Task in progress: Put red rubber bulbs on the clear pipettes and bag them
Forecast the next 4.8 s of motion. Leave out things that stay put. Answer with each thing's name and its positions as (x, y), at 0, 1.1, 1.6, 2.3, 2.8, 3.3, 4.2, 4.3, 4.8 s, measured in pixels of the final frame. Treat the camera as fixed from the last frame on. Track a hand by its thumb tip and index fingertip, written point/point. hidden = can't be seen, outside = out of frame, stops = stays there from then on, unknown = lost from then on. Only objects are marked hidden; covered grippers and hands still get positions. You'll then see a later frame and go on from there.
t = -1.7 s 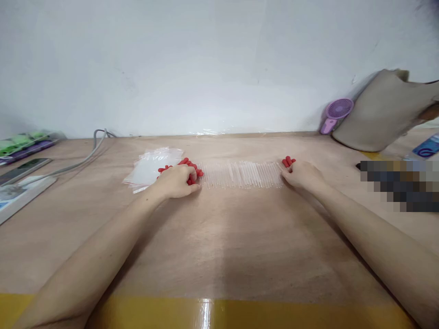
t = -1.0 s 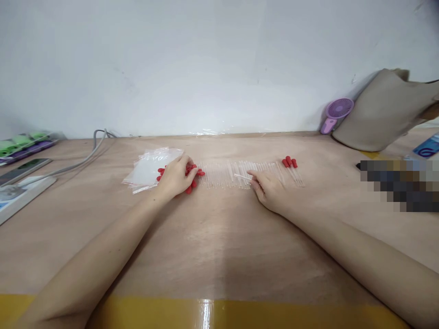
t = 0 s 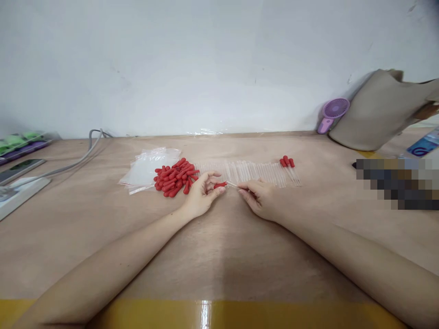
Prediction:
red rubber bulb: (220, 185) (223, 196) (222, 193) (223, 198) (239, 175) (293, 156) (290, 159) stops
clear pipette: (237, 186) (237, 195) (236, 192) (236, 197) (253, 179) (300, 167) (298, 170) stops
left hand: (226, 189)/(222, 178) (231, 200)/(231, 201) (229, 197)/(228, 193) (231, 204)/(232, 198) (225, 196)/(224, 178) (225, 197)/(226, 189) (213, 182)/(209, 180) (207, 184)/(201, 179) (196, 185)/(187, 188)
right hand: (243, 191)/(237, 191) (244, 197)/(239, 199) (246, 192)/(243, 194) (241, 197)/(241, 203) (257, 182)/(259, 187) (294, 167)/(300, 173) (268, 170)/(271, 173) (260, 171)/(263, 174) (248, 172)/(249, 174)

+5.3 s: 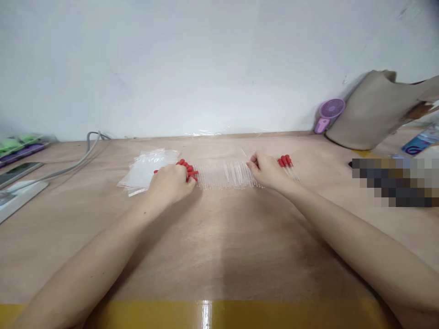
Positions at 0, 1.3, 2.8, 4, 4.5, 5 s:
red rubber bulb: (190, 177) (226, 192) (224, 196) (225, 198) (281, 151) (286, 157)
clear pipette: (248, 159) (241, 192) (240, 194) (237, 197) (290, 161) (293, 168)
left hand: (192, 181)/(187, 188) (231, 194)/(232, 192) (232, 198)/(233, 196) (232, 201)/(235, 198) (231, 203)/(234, 185) (231, 203)/(234, 189)
right hand: (249, 163)/(250, 167) (247, 198)/(243, 197) (249, 196)/(244, 196) (239, 197)/(243, 210) (284, 163)/(292, 172) (287, 166)/(297, 174)

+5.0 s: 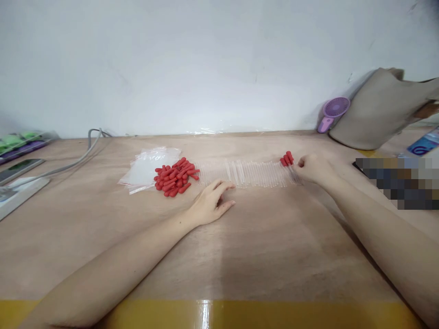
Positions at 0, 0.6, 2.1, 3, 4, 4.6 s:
red rubber bulb: hidden hidden (195, 171) (222, 185) (225, 187) (227, 191)
clear pipette: hidden hidden (259, 169) (241, 184) (237, 187) (240, 189)
left hand: (233, 202)/(236, 187) (234, 203)/(237, 192) (198, 174)/(198, 174) (227, 190)/(222, 184) (229, 188)/(231, 187) (232, 195)/(235, 191)
right hand: (290, 165)/(300, 173) (287, 170)/(290, 172) (266, 174)/(262, 172) (249, 187)/(244, 186) (244, 188)/(237, 190) (246, 191)/(240, 191)

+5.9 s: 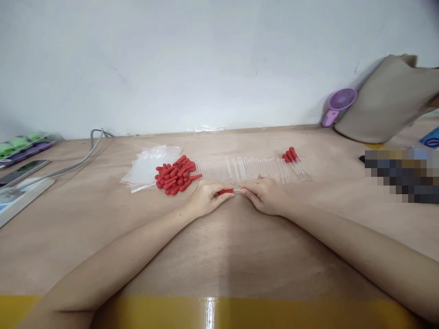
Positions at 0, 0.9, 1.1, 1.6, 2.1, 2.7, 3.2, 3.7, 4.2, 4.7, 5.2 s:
red rubber bulb: (226, 191) (282, 154) stops
clear pipette: (239, 190) (291, 163) (289, 163) hidden hidden hidden (289, 168) stops
red rubber bulb: hidden hidden hidden hidden hidden (192, 169) (221, 180) (224, 181) (226, 186) (227, 191) (223, 184)
clear pipette: hidden hidden hidden hidden hidden (280, 160) (246, 176) (240, 182) (239, 186) (239, 189) (240, 183)
left hand: (233, 194)/(235, 189) (232, 191)/(236, 179) (231, 191)/(236, 182) (232, 191)/(236, 184) (232, 191)/(236, 186) (201, 173)/(195, 174) (221, 179)/(221, 178) (229, 185)/(229, 180) (230, 189)/(232, 187) (232, 195)/(235, 193) (231, 188)/(231, 184)
right hand: (243, 190)/(247, 197) (288, 164)/(296, 173) (284, 162)/(291, 171) (285, 162)/(288, 169) (282, 166)/(285, 172) (280, 161)/(284, 170) (254, 180)/(247, 175) (250, 185)/(241, 181) (249, 189)/(239, 187) (248, 188)/(241, 189) (250, 185)/(244, 185)

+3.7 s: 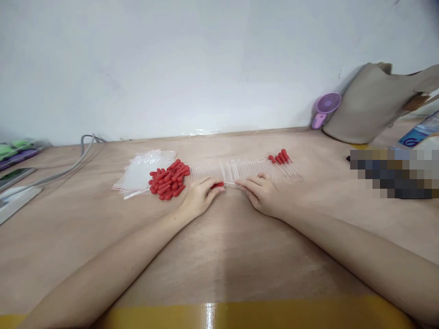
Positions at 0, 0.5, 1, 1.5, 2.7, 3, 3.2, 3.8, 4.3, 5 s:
red rubber bulb: (219, 185) (220, 190) (222, 194) (218, 187) (221, 194) (221, 194) (220, 189) (276, 154) stops
clear pipette: (235, 185) (233, 189) (234, 192) (234, 186) (234, 195) (233, 194) (234, 191) (282, 164) hidden hidden
left hand: (223, 188)/(223, 184) (225, 192)/(226, 190) (227, 198)/(230, 196) (225, 191)/(226, 187) (227, 198)/(230, 195) (226, 196)/(230, 194) (225, 194)/(227, 185) (217, 190)/(217, 180) (218, 191)/(218, 182) (215, 187)/(214, 177)
right hand: (245, 188)/(235, 184) (243, 192)/(234, 190) (242, 191)/(236, 192) (244, 188)/(239, 187) (239, 195)/(242, 203) (237, 193)/(242, 203) (239, 192)/(244, 200) (282, 161)/(288, 169) (276, 165)/(284, 174) (276, 168)/(272, 165)

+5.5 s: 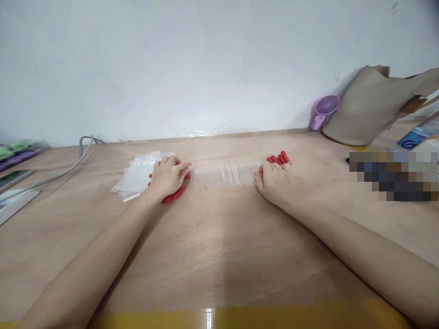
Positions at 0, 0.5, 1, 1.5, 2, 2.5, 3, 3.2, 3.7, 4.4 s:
red rubber bulb: hidden (182, 169) (213, 180) (220, 184) (221, 186) (226, 194) (222, 189) (223, 191) stops
clear pipette: (258, 171) (242, 178) (242, 179) (237, 184) (235, 186) (238, 192) (237, 188) (238, 189) (235, 192) (233, 192)
left hand: (186, 169)/(190, 167) (186, 169)/(185, 170) (218, 180)/(213, 179) (225, 187)/(217, 185) (226, 189)/(227, 186) (230, 197)/(231, 197) (228, 193)/(229, 189) (229, 195)/(230, 192) stops
right hand: (259, 171)/(261, 173) (251, 181)/(243, 180) (250, 182)/(244, 180) (244, 187)/(239, 185) (242, 190)/(237, 188) (243, 191)/(238, 193) (247, 189)/(244, 191) (244, 190)/(243, 193) (240, 190)/(246, 200) (238, 194)/(245, 203)

